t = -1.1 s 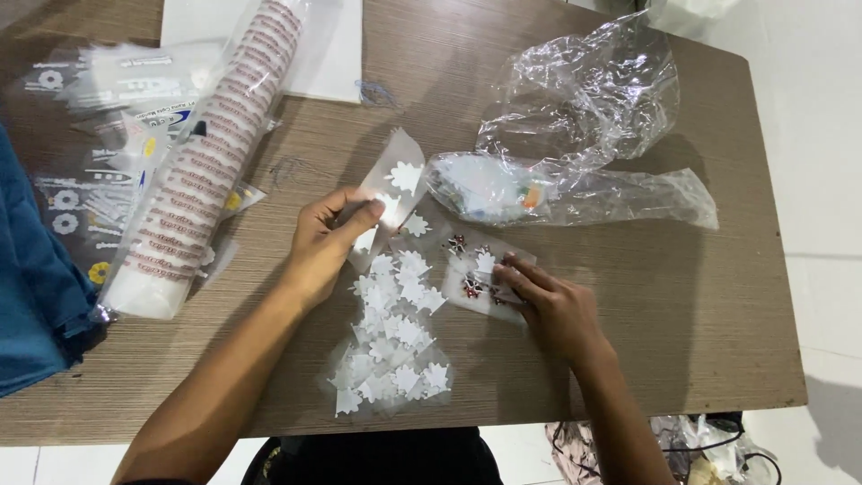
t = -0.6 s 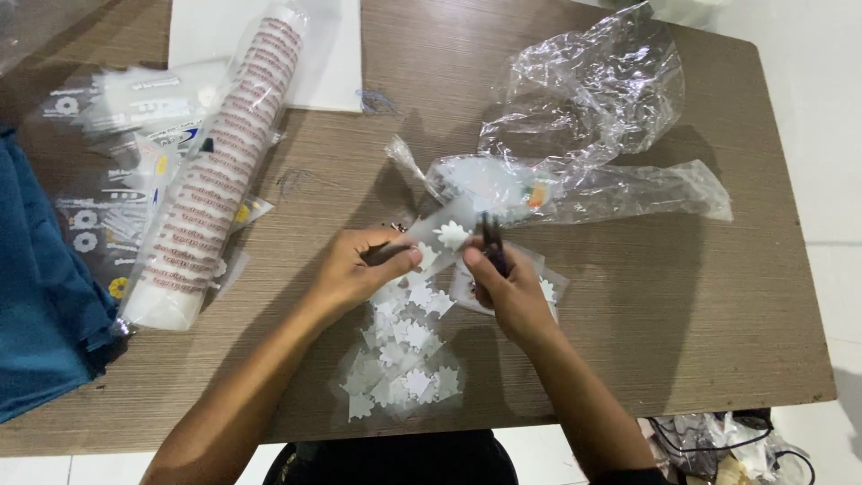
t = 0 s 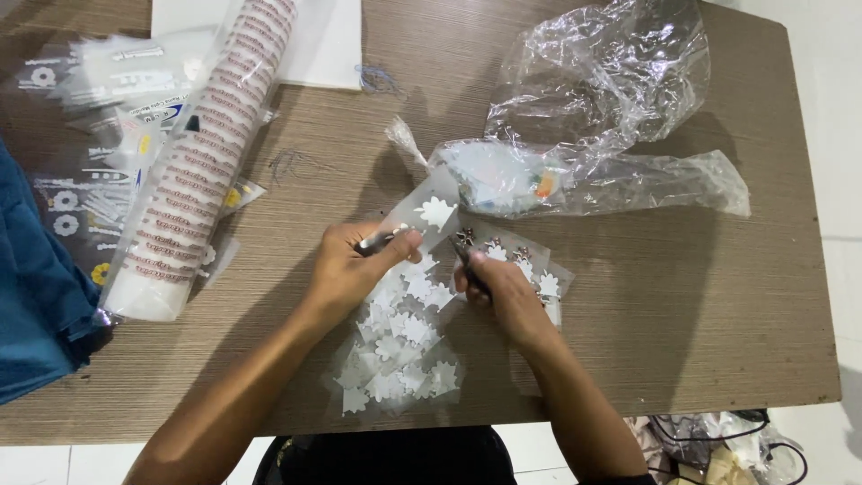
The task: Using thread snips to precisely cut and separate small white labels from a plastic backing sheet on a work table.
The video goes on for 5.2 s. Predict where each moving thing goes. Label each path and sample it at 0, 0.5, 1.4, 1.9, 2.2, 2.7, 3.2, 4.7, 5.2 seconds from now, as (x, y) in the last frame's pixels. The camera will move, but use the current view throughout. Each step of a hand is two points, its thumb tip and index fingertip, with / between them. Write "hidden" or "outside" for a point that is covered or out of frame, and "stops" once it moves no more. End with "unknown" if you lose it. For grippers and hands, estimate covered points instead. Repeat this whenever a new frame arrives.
dark thread snips: (470, 265) (464, 266) (456, 270) (446, 274) (454, 269) (493, 251) (459, 265) (442, 278) (437, 280)
clear plastic strip of white labels: (412, 225) (428, 241) (429, 255) (424, 280) (423, 282) (428, 255) (427, 241) (427, 274) (424, 278)
left hand: (427, 227)/(401, 261) (439, 256)/(409, 282) (439, 273)/(423, 293) (442, 296)/(428, 310) (438, 287)/(425, 300) (420, 278)/(420, 277) (429, 264)/(428, 268) (440, 297)/(431, 309) (441, 300)/(426, 316)
right hand: (471, 252)/(458, 290) (459, 260)/(448, 297) (457, 265)/(458, 307) (450, 269)/(448, 310) (455, 263)/(447, 301) (474, 253)/(462, 268) (460, 263)/(451, 301) (443, 275)/(440, 315) (441, 275)/(445, 317)

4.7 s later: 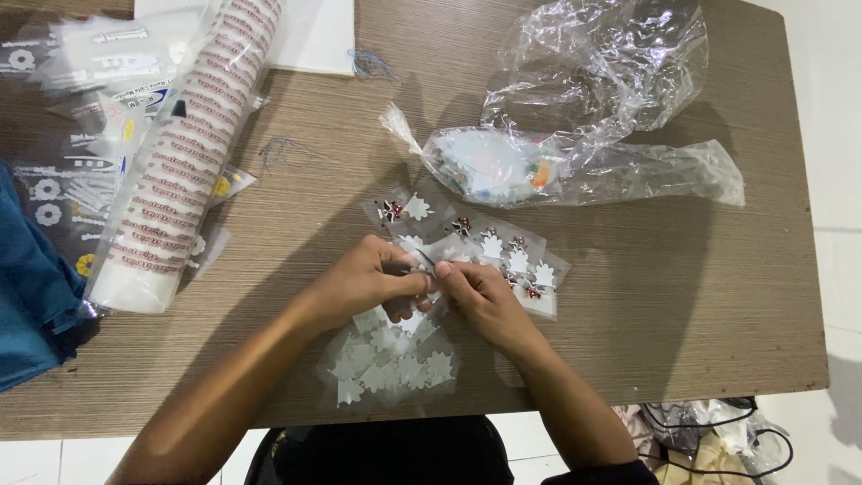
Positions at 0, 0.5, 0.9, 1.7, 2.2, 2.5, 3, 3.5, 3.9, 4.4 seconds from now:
dark thread snips: (439, 268) (434, 271) (434, 268) (517, 246) (519, 241) (501, 246) (491, 244) (494, 259) (534, 240) (518, 252)
clear plastic strip of white labels: (424, 264) (421, 268) (415, 280) hidden hidden hidden hidden hidden hidden hidden
left hand: (437, 287)/(428, 300) (439, 291)/(423, 306) (442, 301)/(426, 310) (399, 225)/(394, 207) (422, 266)/(424, 220) (428, 271)/(431, 227) (420, 256)/(430, 223) (429, 249)/(438, 224) (399, 220)/(406, 200) (406, 221)/(406, 199)
right hand: (441, 266)/(437, 306) (438, 265)/(442, 308) (442, 267)/(437, 302) (490, 268)/(503, 211) (492, 242)/(509, 226) (479, 256)/(492, 226) (464, 257)/(483, 222) (462, 256)/(467, 234) (518, 242)/(527, 225) (497, 271)/(513, 228)

